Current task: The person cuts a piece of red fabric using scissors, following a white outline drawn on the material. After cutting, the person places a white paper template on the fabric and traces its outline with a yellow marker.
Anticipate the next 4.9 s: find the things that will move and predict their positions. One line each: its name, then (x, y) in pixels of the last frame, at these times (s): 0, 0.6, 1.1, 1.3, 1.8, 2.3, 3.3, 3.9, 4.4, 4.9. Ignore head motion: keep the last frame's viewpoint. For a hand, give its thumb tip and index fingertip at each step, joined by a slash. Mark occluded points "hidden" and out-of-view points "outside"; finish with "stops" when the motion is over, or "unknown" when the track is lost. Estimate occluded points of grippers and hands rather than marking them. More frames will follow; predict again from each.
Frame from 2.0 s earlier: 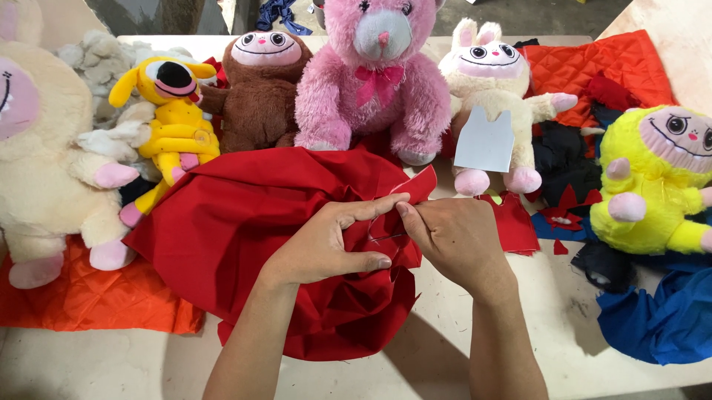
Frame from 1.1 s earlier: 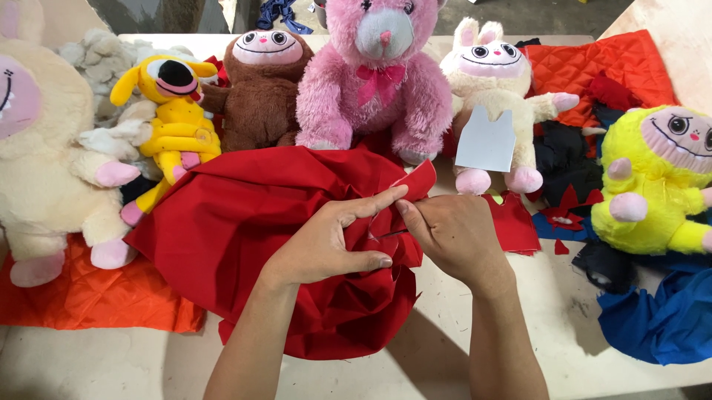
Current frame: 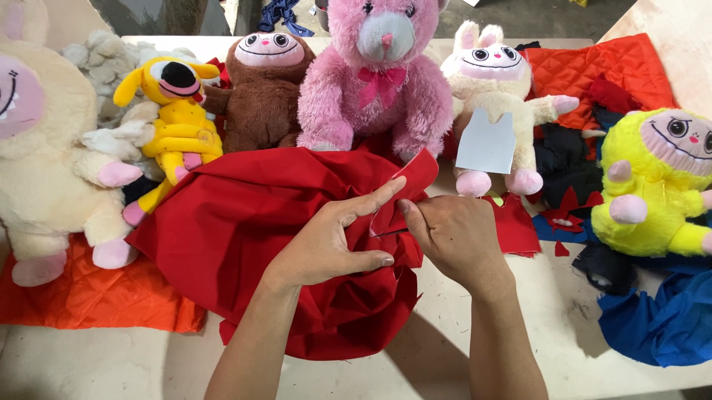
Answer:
vest-shaped red fabric cutout: (406, 188) (381, 162) (375, 157) (375, 157) (369, 150) (364, 146) (365, 145) (367, 148) (411, 167) (445, 180)
thread snip scissors: (397, 231) (391, 219) (389, 218) (389, 217) (389, 217) (387, 213) (383, 212) (391, 216) (434, 204) (480, 189)
left hand: (393, 264)/(399, 181) (397, 233)/(374, 148) (391, 229)/(369, 142) (396, 232)/(367, 144) (394, 232)/(361, 141) (377, 221)/(350, 135) (378, 223)/(346, 137) (379, 229)/(344, 138) (408, 275)/(409, 168) (428, 274)/(423, 199)
right hand: (405, 200)/(434, 238) (403, 191)/(411, 229) (404, 188)/(412, 230) (408, 187)/(419, 233) (404, 192)/(402, 231) (407, 203)/(386, 224) (395, 206)/(386, 219) (407, 207)/(397, 229) (417, 214)/(414, 206) (449, 193)/(450, 202)

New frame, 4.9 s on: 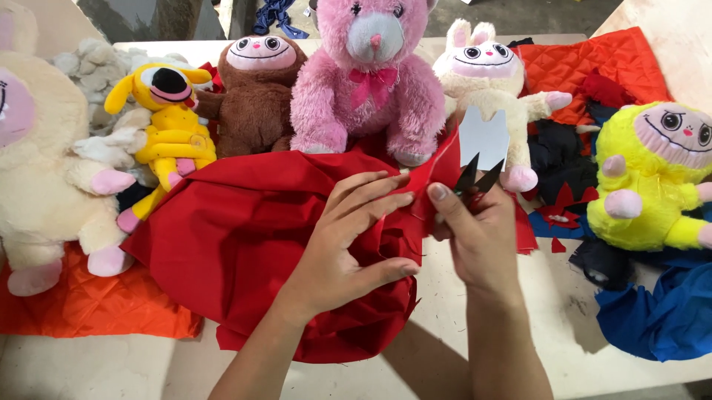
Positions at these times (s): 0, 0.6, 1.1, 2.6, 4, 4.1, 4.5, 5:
vest-shaped red fabric cutout: (436, 178) (371, 191) (412, 207) (399, 208) (429, 194) (428, 194) (425, 204) (493, 202)
thread snip scissors: (472, 187) (472, 198) (499, 190) (478, 195) (486, 188) (485, 187) (470, 188) (538, 181)
left hand: (420, 273)/(413, 198) (376, 222)/(373, 211) (381, 222)/(390, 182) (341, 183)/(355, 190) (373, 194)/(373, 207) (373, 191)/(373, 214) (373, 192)/(369, 210) (356, 189)/(357, 199)
right hand: (441, 192)/(442, 200) (428, 194)/(456, 161) (451, 187)/(453, 181) (435, 195)/(436, 187) (452, 185)/(448, 177) (454, 184)/(449, 176) (442, 187)/(438, 184) (513, 190)/(527, 197)

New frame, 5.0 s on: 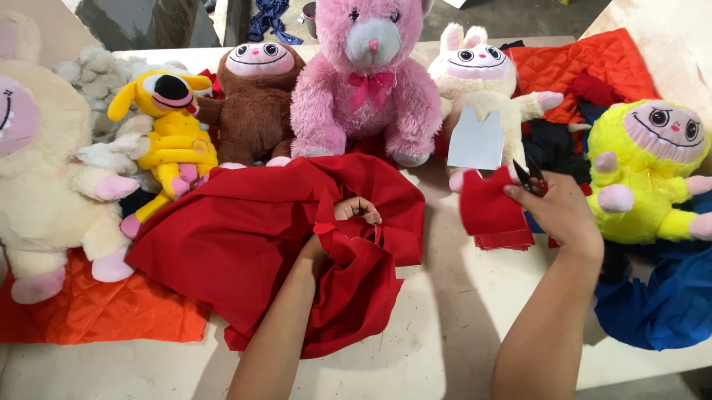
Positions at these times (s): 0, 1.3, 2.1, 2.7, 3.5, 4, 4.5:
vest-shaped red fabric cutout: (489, 202) (501, 229) stops
thread snip scissors: (533, 182) hidden (392, 187) (432, 184) (459, 164) (402, 203) (431, 215)
left hand: (356, 192)/(357, 202) (333, 183)/(343, 169) (384, 246)/(371, 168) (340, 206)/(344, 220) (363, 247)/(365, 268) (330, 184)/(334, 199) (427, 311)/(407, 262)
right hand: (509, 192)/(522, 198) (363, 263)/(362, 261) (381, 208)/(382, 211) (403, 206)/(408, 158) (422, 173)/(421, 167) (365, 225)/(359, 207) (391, 253)/(385, 221)

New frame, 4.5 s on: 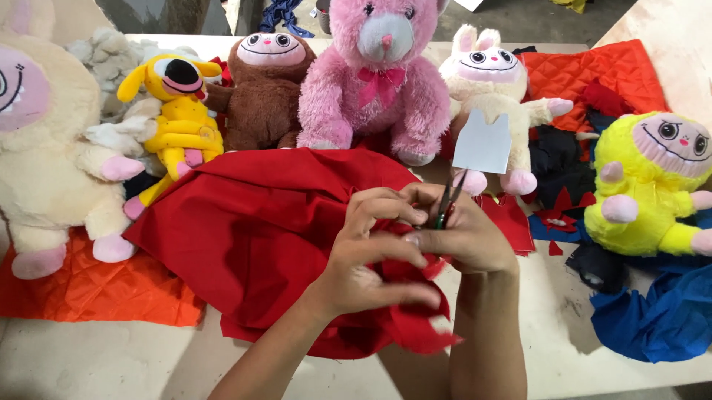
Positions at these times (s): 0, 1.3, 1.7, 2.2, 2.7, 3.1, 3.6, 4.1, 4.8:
large red fabric sheet: (273, 239) (277, 262) (297, 276) (302, 215) (326, 255) (312, 255) (314, 229) (293, 229) (277, 231)
thread snip scissors: (443, 211) (448, 224) (458, 213) (479, 205) (452, 184) (443, 211) (527, 186) (435, 196) hidden
left hand: (436, 304)/(418, 254) (386, 277)/(387, 272) (373, 232)/(350, 253) (252, 178)/(252, 151) (327, 184)/(296, 160) (273, 164)/(264, 154) (197, 113)/(197, 102) (370, 252)/(365, 213) (369, 233)/(349, 190)
right hand: (401, 247)/(395, 215) (421, 252)/(401, 221) (423, 239)/(410, 229) (452, 220)/(405, 193) (430, 183)/(410, 172) (416, 228)/(416, 213) (495, 156)/(515, 157) (417, 203)/(437, 206) (390, 211)/(399, 195)

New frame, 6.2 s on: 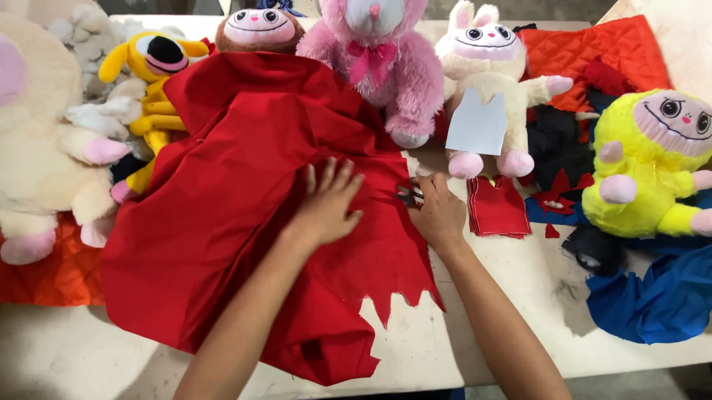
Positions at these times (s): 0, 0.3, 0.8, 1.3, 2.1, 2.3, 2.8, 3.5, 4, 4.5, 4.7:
large red fabric sheet: (267, 211) (260, 212) (256, 203) (257, 210) (254, 208) (253, 221) (263, 217) (260, 215) (263, 212) (261, 216) (257, 209)
thread snip scissors: (411, 196) (420, 182) (435, 176) stops
left hand: (364, 211)/(364, 173) (372, 226)/(359, 180) (355, 217)/(352, 171) (374, 257)/(365, 191) (320, 308)/(288, 236) (308, 337)/(276, 260) (306, 253)/(305, 214) (376, 249)/(363, 192) (374, 249)/(359, 198) (363, 213)/(346, 184) (363, 219)/(346, 185)
right hand: (412, 201)/(419, 182) (410, 195)/(435, 176) (366, 209)/(374, 177) (364, 211)/(368, 179) (398, 199)/(406, 200) (415, 191)/(424, 187) (401, 196)/(412, 174) (368, 217)/(377, 183) (371, 215)/(383, 178) (369, 261)/(386, 188) (374, 265)/(386, 186)

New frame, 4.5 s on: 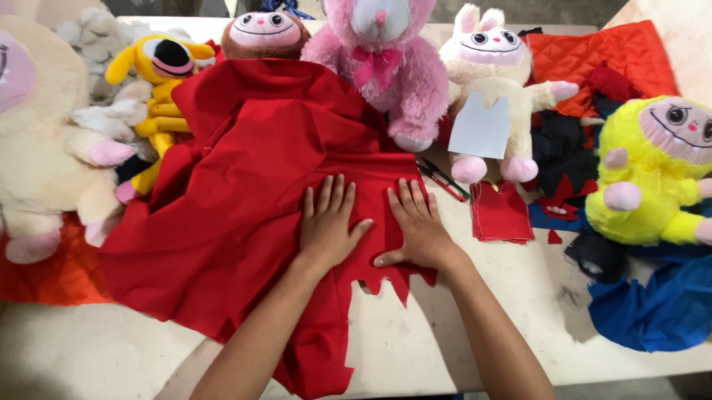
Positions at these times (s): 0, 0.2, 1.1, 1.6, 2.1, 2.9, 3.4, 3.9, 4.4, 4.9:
white paper template: (481, 127) (481, 127) (481, 127) (481, 127) (470, 125) (365, 208) (365, 210) (370, 215) (394, 228) (413, 231)
yellow marking chalk: (495, 187) (495, 187) (495, 187) (495, 187) hidden hidden (491, 176) (508, 159) (414, 176) (429, 186)
left hand: (367, 215)/(351, 185) (367, 221)/(351, 186) (368, 211)/(355, 181) (357, 206)/(332, 173) (354, 200)/(331, 172) (358, 218)/(348, 187) (357, 219)/(347, 187) (365, 225)/(359, 195) (391, 236)/(385, 202) (412, 242)/(410, 214)
right hand: (373, 263)/(391, 189) (379, 268)/(392, 187) (383, 201)/(397, 171) (405, 200)/(408, 190) (492, 142)/(507, 125) (485, 185)/(493, 190) (488, 182)/(492, 175) (507, 165)/(513, 163) (424, 176)/(425, 176) (443, 185)/(444, 181)

